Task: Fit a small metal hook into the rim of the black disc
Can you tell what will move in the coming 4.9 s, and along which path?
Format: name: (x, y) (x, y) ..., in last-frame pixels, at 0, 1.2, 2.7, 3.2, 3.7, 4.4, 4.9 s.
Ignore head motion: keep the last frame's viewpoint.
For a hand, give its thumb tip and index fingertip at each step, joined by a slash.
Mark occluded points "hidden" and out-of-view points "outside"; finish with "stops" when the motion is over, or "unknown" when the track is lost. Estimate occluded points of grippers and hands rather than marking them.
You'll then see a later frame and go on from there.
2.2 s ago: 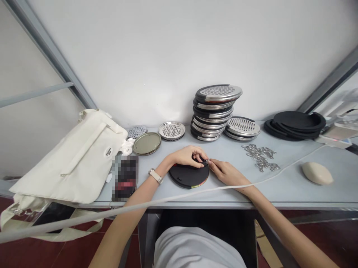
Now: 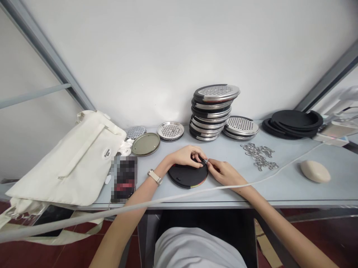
right hand: (208, 165)/(208, 171) (207, 163)/(206, 167) (208, 163)/(207, 168) (207, 162)/(204, 165) (208, 163)/(207, 168) stops

